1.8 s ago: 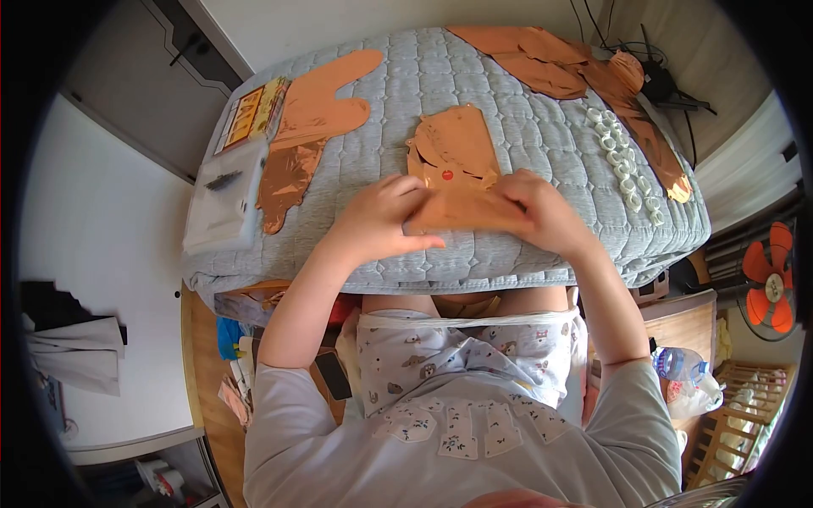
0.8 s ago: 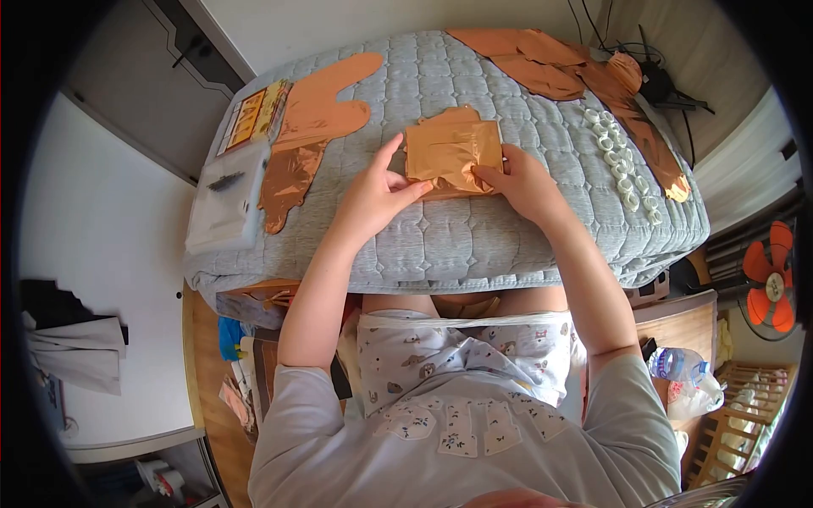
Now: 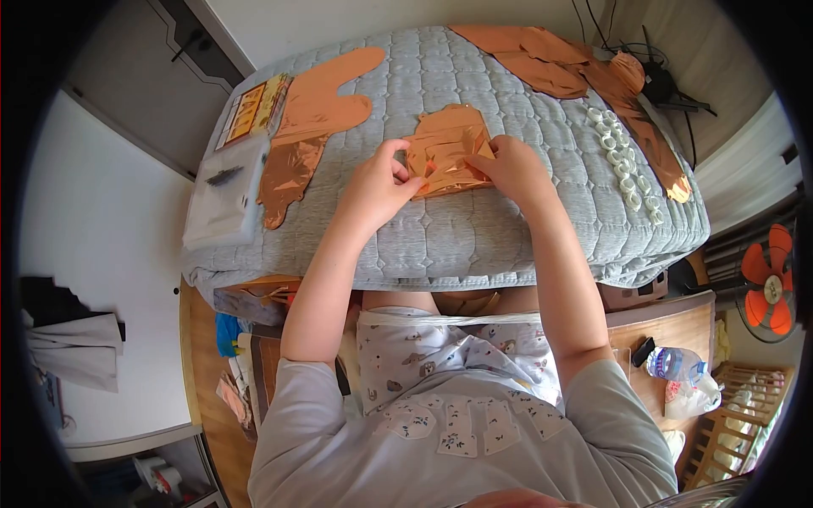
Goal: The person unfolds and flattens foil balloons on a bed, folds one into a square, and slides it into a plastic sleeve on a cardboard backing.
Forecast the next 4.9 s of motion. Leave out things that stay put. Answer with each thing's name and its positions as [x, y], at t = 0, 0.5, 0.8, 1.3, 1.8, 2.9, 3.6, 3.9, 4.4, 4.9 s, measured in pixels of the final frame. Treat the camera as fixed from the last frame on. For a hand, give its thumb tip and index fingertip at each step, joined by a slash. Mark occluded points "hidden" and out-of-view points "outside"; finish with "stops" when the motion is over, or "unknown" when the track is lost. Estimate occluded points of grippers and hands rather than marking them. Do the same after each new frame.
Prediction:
copper foil balloon: [450, 152] [461, 149] [469, 150] [470, 151] [462, 153] [451, 155] [456, 148] [456, 182] [449, 206] [452, 178]
left hand: [421, 183]/[406, 151] [468, 170]/[468, 130] [467, 180]/[469, 132] [473, 193]/[469, 134] [473, 190]/[450, 123] [416, 211]/[408, 132] [477, 225]/[473, 158] [471, 261]/[471, 192] [433, 245]/[450, 213] [450, 141]/[440, 137]
right hand: [472, 160]/[492, 158] [474, 161]/[493, 159] [498, 177]/[508, 150] [515, 186]/[524, 158] [465, 172]/[463, 126] [498, 202]/[471, 125] [498, 196]/[475, 118] [488, 153]/[469, 138] [492, 197]/[469, 177] [503, 180]/[478, 156]

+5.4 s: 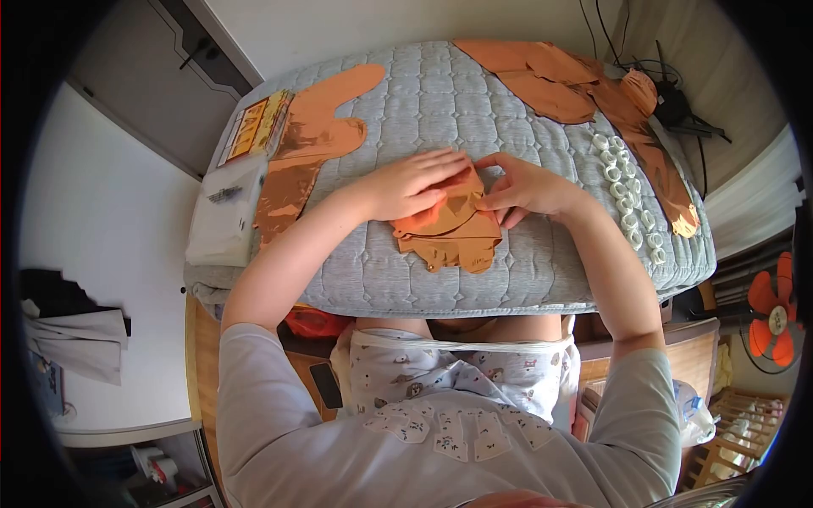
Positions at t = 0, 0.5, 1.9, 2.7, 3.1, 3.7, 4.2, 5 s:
left hand: [442, 194]/[469, 162] [444, 198]/[456, 144] [445, 198]/[458, 147] [442, 199]/[461, 156] [441, 177]/[465, 151] [459, 199]/[472, 165] [460, 224]/[472, 166] [453, 210]/[473, 164]
right hand: [479, 204]/[478, 173] [488, 176]/[472, 157] [472, 183]/[461, 172] [480, 195]/[470, 185] [477, 197]/[470, 187] [481, 216]/[466, 196] [484, 242]/[470, 226] [472, 211]/[473, 208]

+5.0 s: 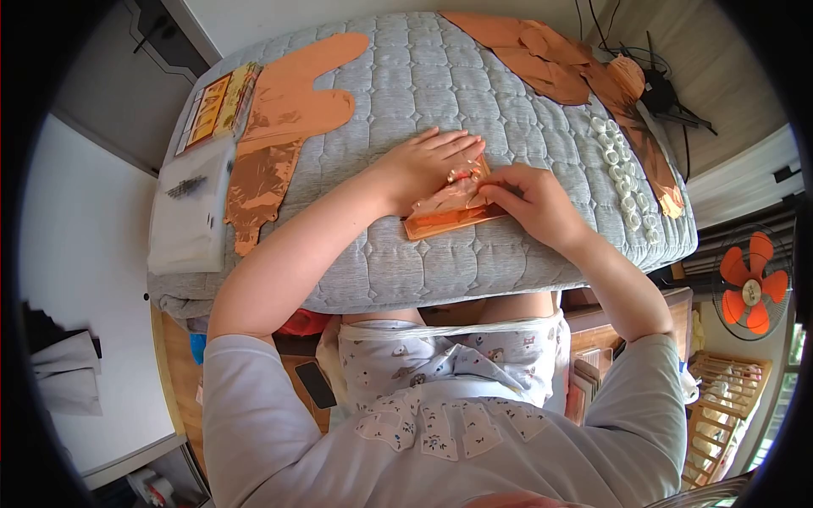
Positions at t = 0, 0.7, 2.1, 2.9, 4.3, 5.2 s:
copper foil balloon: [455, 201] [452, 201] [461, 223] [467, 220] [458, 209] [469, 212]
left hand: [460, 191]/[482, 143] [454, 177]/[478, 139] [469, 194]/[490, 161] [469, 196]/[481, 159] [408, 243]/[449, 169] [442, 288]/[452, 228]
right hand: [488, 194]/[486, 190] [468, 174]/[476, 162] [487, 216]/[493, 212] [488, 259]/[480, 241] [468, 215]/[464, 205] [485, 237]/[477, 204]

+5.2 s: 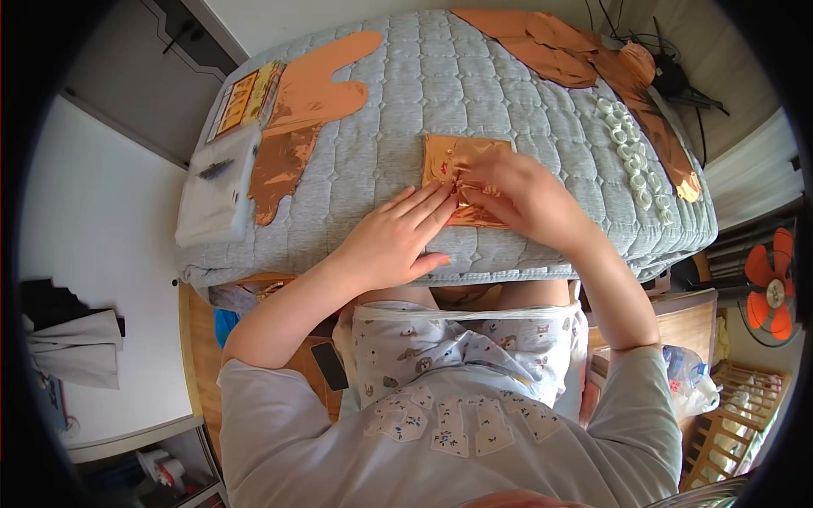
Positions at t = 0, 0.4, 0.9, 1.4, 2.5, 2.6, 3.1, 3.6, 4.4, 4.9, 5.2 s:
copper foil balloon: [465, 180] [464, 184] [432, 239] [458, 92] [468, 82] [491, 66] [689, 99] [585, 68] [492, 111] [539, 110] [513, 109]
cardboard backing card with printed front: [244, 102] [244, 102] [244, 102] [235, 93] [293, 33] outside [523, 146] [520, 145] [500, 159] stops
left hand: [444, 258]/[451, 198] [442, 261]/[447, 206] [389, 281]/[403, 253] [261, 101]/[253, 97] [260, 54]/[262, 43] [283, 25]/[279, 6] [452, 129]/[447, 114] [476, 175]/[484, 124] [484, 185]/[480, 117] [478, 193]/[459, 113] [477, 190]/[467, 110]
right hand: [479, 202]/[469, 169] [487, 251]/[469, 202] [455, 268]/[443, 252] [481, 83]/[473, 77] [488, 75]/[479, 72] [516, 65]/[501, 60] [709, 108]/[693, 94] [598, 60]/[595, 64] [501, 84]/[491, 89] [549, 95]/[539, 99] [522, 93]/[510, 98]

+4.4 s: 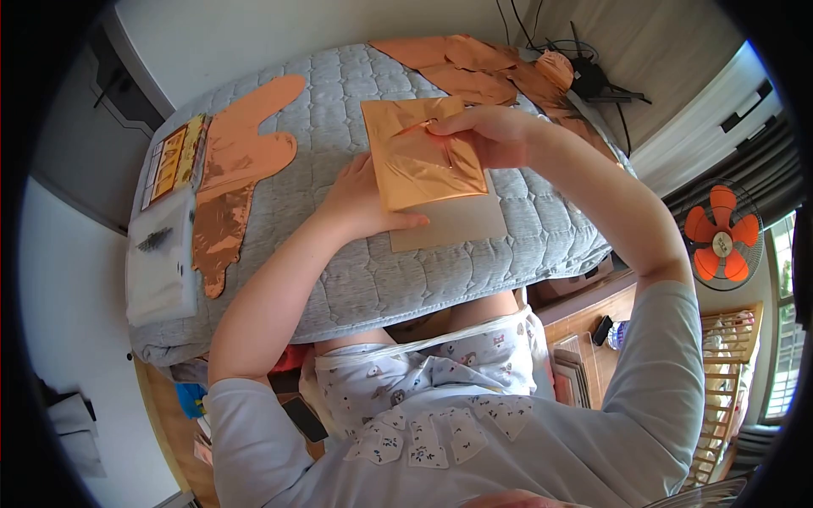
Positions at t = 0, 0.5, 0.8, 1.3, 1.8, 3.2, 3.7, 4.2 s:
copper foil balloon: [423, 152] [466, 139] [441, 144] [454, 169] [451, 189] [445, 193] [445, 192] [426, 192]
left hand: [423, 224]/[410, 157] [418, 232]/[389, 155] [416, 229]/[397, 152] [411, 173]/[373, 125] [434, 202]/[418, 153] [421, 239]/[432, 173] [421, 240]/[429, 171] [419, 235]/[411, 159]
right hand: [431, 125]/[420, 129] [475, 125]/[465, 128] [450, 128]/[436, 132] [460, 149]/[452, 151] [446, 176]/[445, 165] [478, 243]/[454, 158] [461, 206]/[456, 144] [414, 209]/[418, 147]

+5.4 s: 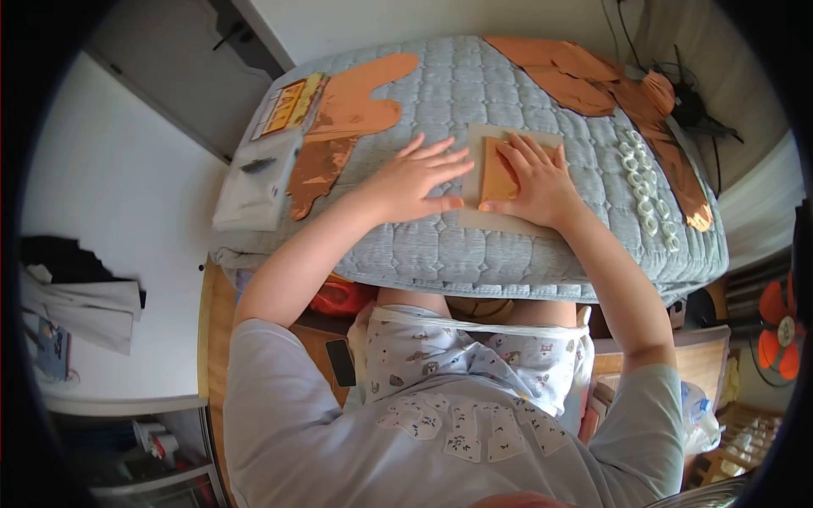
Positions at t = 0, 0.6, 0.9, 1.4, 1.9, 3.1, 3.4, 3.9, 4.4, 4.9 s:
copper foil balloon: [506, 173] [504, 170] [503, 170] [503, 169] hidden [503, 164] [501, 145] stops
cardboard backing card with printed front: [508, 179] [501, 182] [500, 182] [501, 181] hidden [501, 176] [500, 155] stops
clear plastic sleeve: [257, 180] [257, 180] [257, 182] [252, 180] [241, 178] [383, 176] [382, 193] [370, 195] [385, 185] [387, 184]
left hand: [460, 206]/[469, 167] [217, 194]/[217, 205] [223, 193]/[226, 201] [209, 188]/[216, 189] [206, 187]/[211, 187] [422, 215]/[423, 189] [447, 207]/[436, 169] [445, 199]/[431, 167] [448, 187]/[422, 152] [444, 184]/[426, 155]

